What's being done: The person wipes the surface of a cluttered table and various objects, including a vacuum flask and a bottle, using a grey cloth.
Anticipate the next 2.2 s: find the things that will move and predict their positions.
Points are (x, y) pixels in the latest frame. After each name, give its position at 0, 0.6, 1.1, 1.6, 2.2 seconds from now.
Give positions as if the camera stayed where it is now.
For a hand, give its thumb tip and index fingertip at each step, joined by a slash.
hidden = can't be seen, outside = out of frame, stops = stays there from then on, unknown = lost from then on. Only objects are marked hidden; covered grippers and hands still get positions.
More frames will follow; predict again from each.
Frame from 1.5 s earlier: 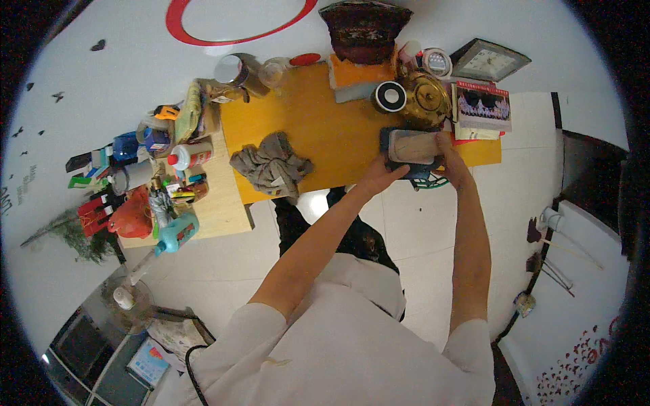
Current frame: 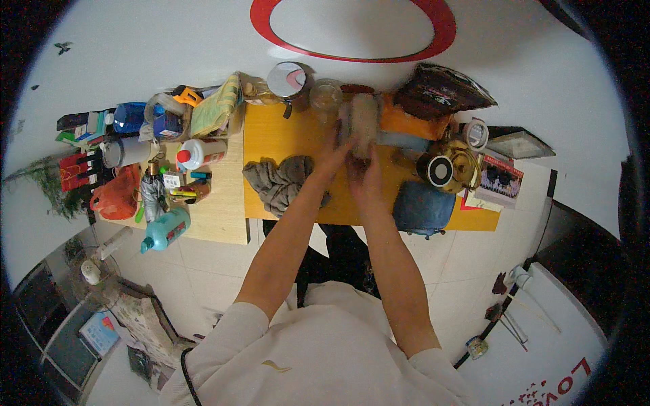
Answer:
clear plastic box with brown contents: (362, 124) (365, 116) (361, 112) stops
grey cloth: (281, 184) (281, 184) (281, 184) (287, 179) (296, 178)
left hand: (354, 137)/(340, 125) (352, 130)/(344, 122) (344, 132)/(338, 126) (284, 215)/(288, 207) (176, 253)/(161, 247)
right hand: (373, 142)/(360, 139) (375, 133)/(361, 133) (371, 140)/(374, 140) (302, 200)/(317, 174) (303, 205)/(306, 179)

